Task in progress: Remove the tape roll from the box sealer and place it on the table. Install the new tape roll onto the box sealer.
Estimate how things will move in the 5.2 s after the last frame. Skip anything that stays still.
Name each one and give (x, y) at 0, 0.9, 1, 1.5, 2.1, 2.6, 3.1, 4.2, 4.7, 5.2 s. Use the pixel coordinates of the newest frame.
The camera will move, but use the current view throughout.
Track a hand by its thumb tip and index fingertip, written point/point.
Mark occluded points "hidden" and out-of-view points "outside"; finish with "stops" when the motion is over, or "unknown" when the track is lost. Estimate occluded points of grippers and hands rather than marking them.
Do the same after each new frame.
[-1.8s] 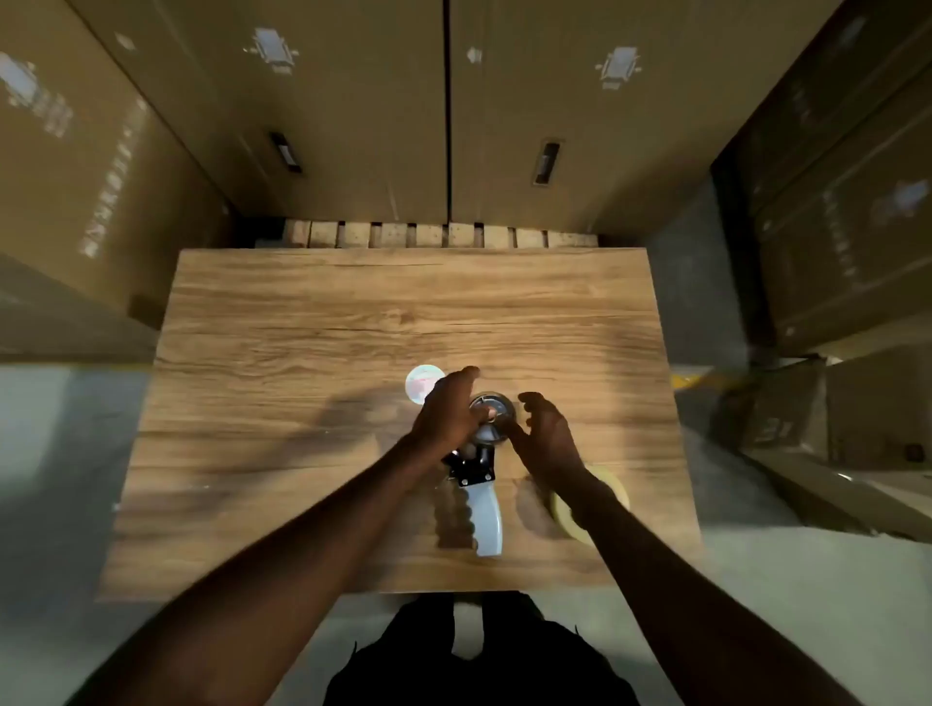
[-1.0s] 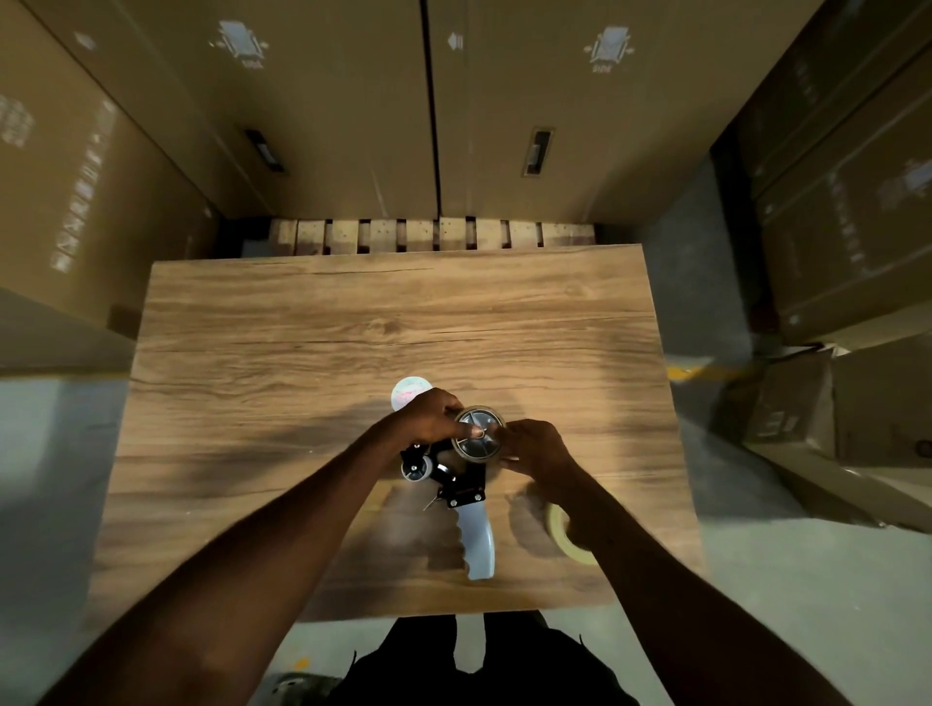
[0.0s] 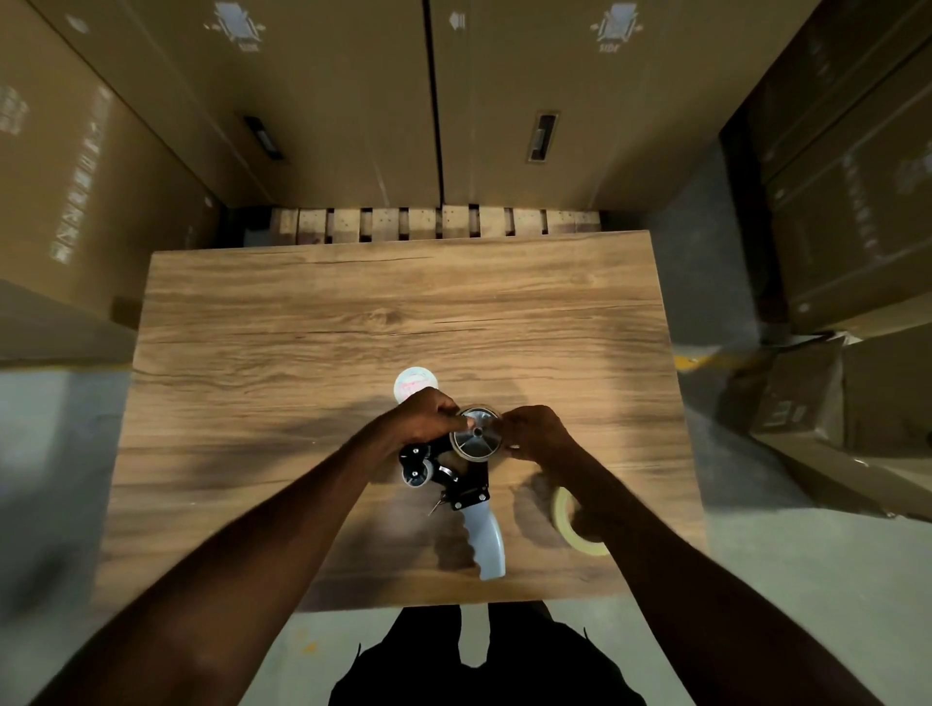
thin brown tape roll: (476, 432) (480, 433) (478, 432) (478, 439) (477, 440) (477, 437) (525, 386) (573, 353) stops
yellowish clear tape roll: (585, 520) (585, 520) (585, 520) (585, 520) (585, 520) (585, 520) (585, 520) (585, 520) (592, 512) (579, 486)
left hand: (471, 423)/(454, 431) (470, 424)/(449, 430) (473, 422)/(449, 432) (477, 439)/(462, 435) (474, 440)/(459, 433) (474, 438)/(449, 436) (511, 376)/(500, 374) (557, 375)/(541, 394) (535, 448)/(529, 457) (519, 461)/(511, 447)
right hand: (484, 426)/(493, 438) (483, 432)/(496, 443) (483, 427)/(491, 439) (483, 445)/(495, 447) (479, 443)/(492, 446) (480, 426)/(502, 437) (544, 371)/(549, 380) (619, 390)/(608, 405) (594, 521)/(615, 489) (599, 483)/(599, 471)

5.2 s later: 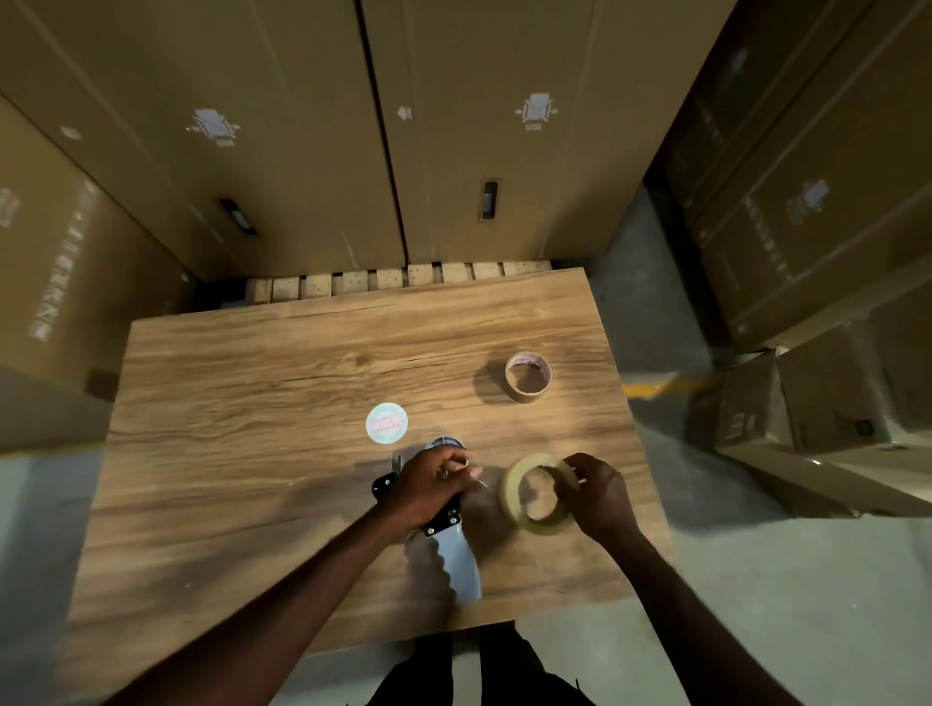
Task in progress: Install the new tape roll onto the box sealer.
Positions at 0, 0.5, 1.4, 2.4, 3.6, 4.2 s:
yellowish clear tape roll: (540, 492) (480, 451) (446, 450) (453, 447) (458, 458) (447, 456)
left hand: (482, 471)/(475, 462) (426, 458)/(429, 454) (416, 452)/(412, 468) (411, 466)/(406, 473) (381, 496)/(382, 494) (375, 503)/(384, 489)
right hand: (561, 490)/(559, 478) (502, 450)/(501, 439) (454, 427)/(447, 429) (470, 406)/(456, 419) (454, 424)/(454, 427) (446, 428)/(446, 428)

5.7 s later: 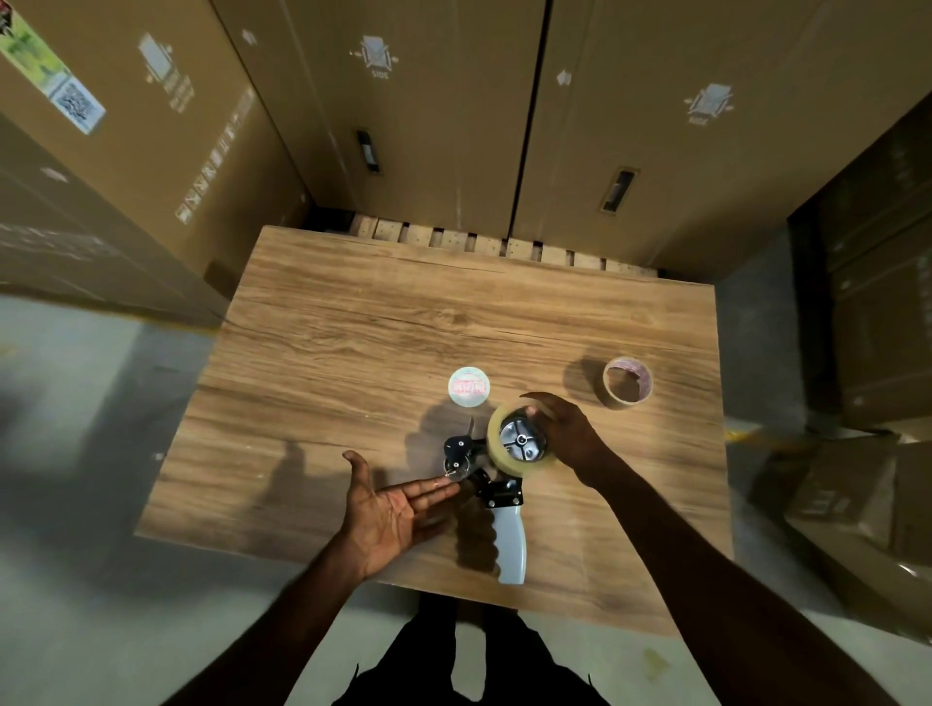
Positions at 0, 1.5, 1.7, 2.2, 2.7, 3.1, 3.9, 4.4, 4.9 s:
left hand: (360, 448)/(454, 487) (363, 455)/(453, 488) (366, 455)/(456, 488) (370, 458)/(441, 471) (361, 461)/(448, 486) (365, 468)/(452, 492) (362, 489)/(425, 515) (440, 486)/(448, 498) (456, 497)/(460, 495)
right hand: (532, 413)/(523, 405) (509, 404)/(513, 415) (508, 405)/(515, 414) (338, 465)/(352, 404) (485, 434)/(504, 398) (486, 441)/(506, 403) stops

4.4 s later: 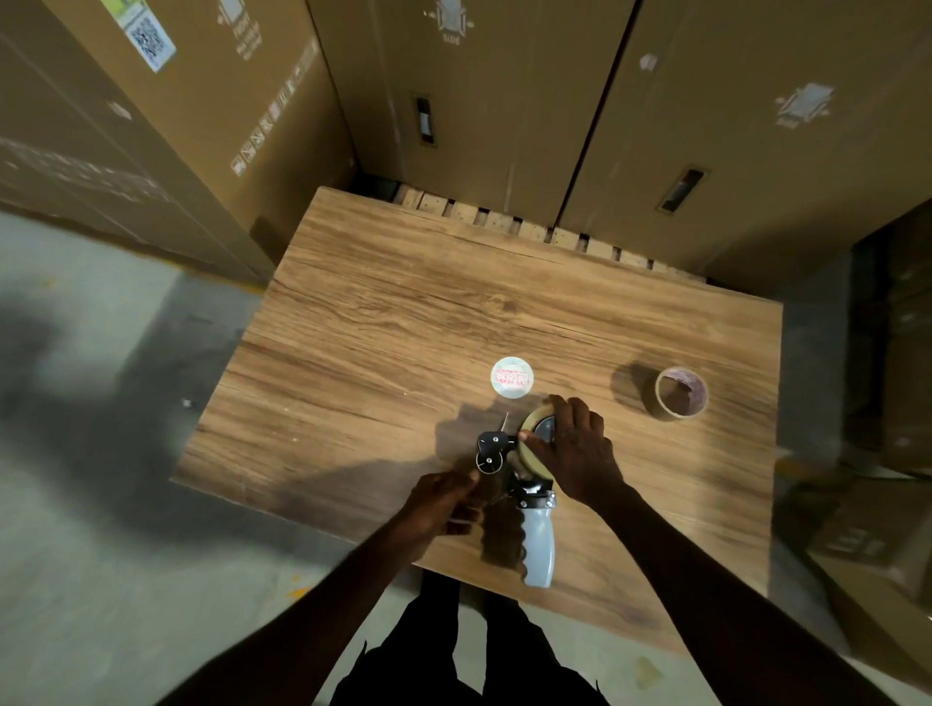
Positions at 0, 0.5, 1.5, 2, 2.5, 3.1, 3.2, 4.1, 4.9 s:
tape dispenser with grey handle: (529, 492) (529, 492) (529, 492) (529, 492) (529, 492) (516, 480) (512, 477) (516, 471) (572, 465)
yellowish clear tape roll: (550, 440) (550, 440) (558, 443) (558, 442) (556, 443) (557, 445) (555, 441) (560, 439) (598, 439)
left hand: (477, 475)/(483, 487) (491, 488)/(494, 487) (496, 515)/(491, 492) (496, 498)/(497, 498) (467, 491)/(469, 487) (443, 458)/(444, 458) (444, 454)/(444, 452) (459, 424)/(463, 427) (528, 408)/(540, 401)
right hand: (522, 436)/(552, 400) (523, 436)/(551, 403) (550, 480)/(572, 406) (549, 486)/(574, 407) (550, 490)/(575, 408) (559, 486)/(572, 399) (554, 487)/(576, 398) (493, 489)/(589, 466) (540, 484)/(552, 493)

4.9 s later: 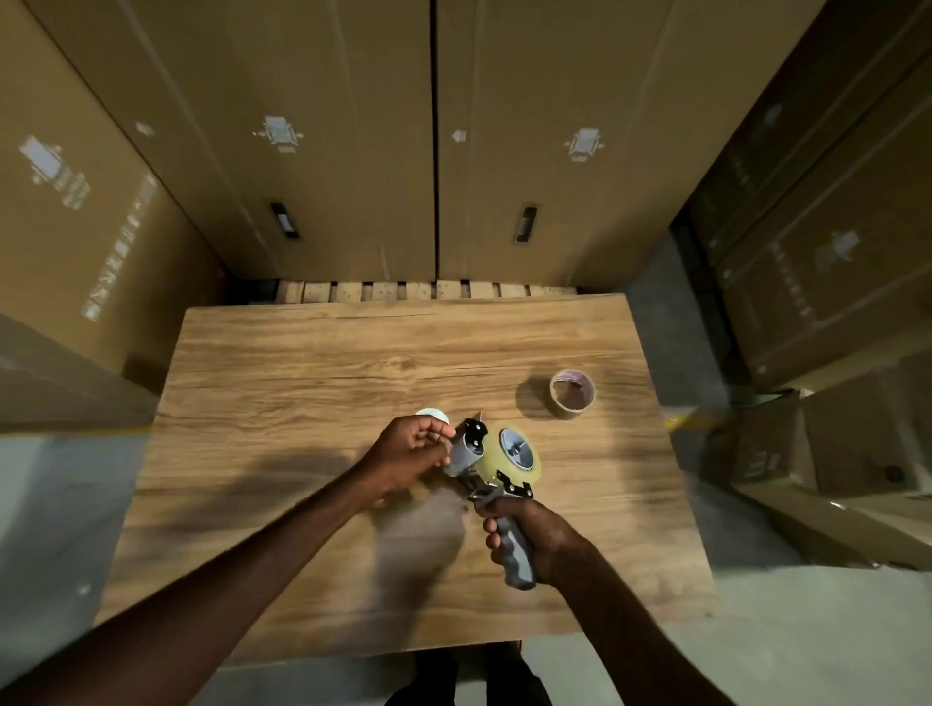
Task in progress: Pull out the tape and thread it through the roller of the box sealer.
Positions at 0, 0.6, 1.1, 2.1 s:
tape dispenser with grey handle: (497, 488) (529, 500) (543, 503) (545, 496)
yellowish clear tape roll: (510, 456) (518, 476) (532, 480) (534, 479)
left hand: (444, 451)/(452, 441) (497, 442)/(496, 445) (500, 440)/(516, 436) (494, 422)/(515, 430)
right hand: (476, 517)/(488, 521) (551, 459)/(520, 515) (548, 485)/(527, 519) (512, 534)/(517, 535)

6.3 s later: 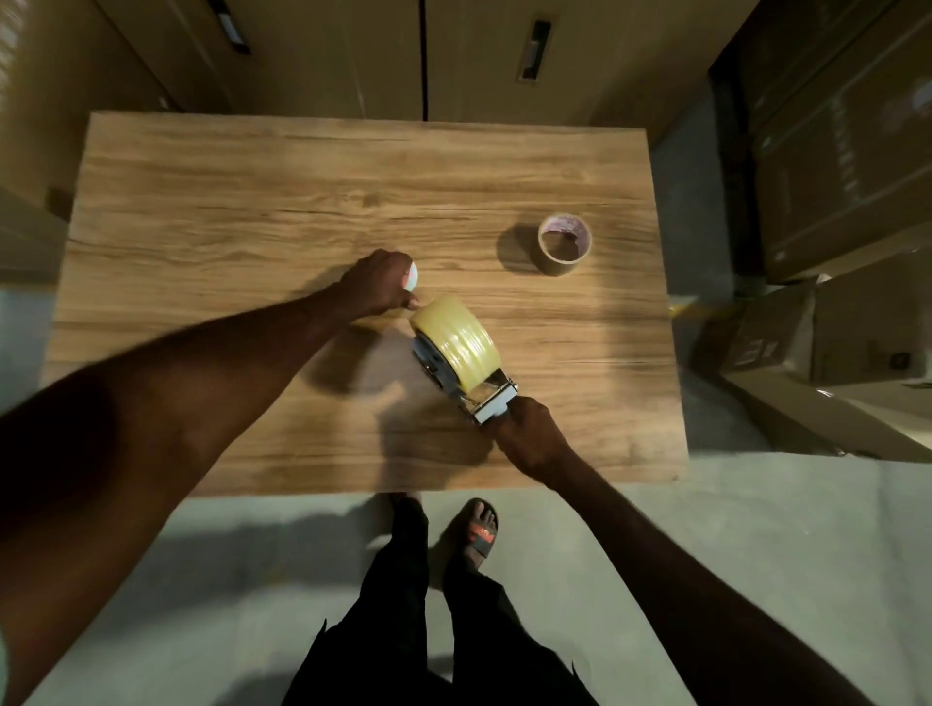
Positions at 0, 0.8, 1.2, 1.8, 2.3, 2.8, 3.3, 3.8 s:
tape dispenser with grey handle: (484, 395) (580, 594) (577, 594) (626, 587) (541, 492) (438, 392) (390, 357) (396, 365)
yellowish clear tape roll: (456, 344) (556, 538) (557, 540) (661, 537) (573, 424) (462, 323) (412, 297) (424, 310)
left hand: (415, 306)/(402, 283) (424, 319)/(404, 300) (424, 320)/(407, 302) (425, 321)/(407, 313) (417, 386)/(409, 389) (394, 344)/(400, 338) (366, 311)/(364, 325) (363, 323)/(345, 331)
right hand: (488, 424)/(490, 432) (577, 618)/(596, 641) (575, 622)/(597, 638) (599, 633)/(621, 642) (524, 548)/(548, 547) (422, 442)/(423, 458) (365, 402)/(374, 408) (377, 397)/(422, 422)

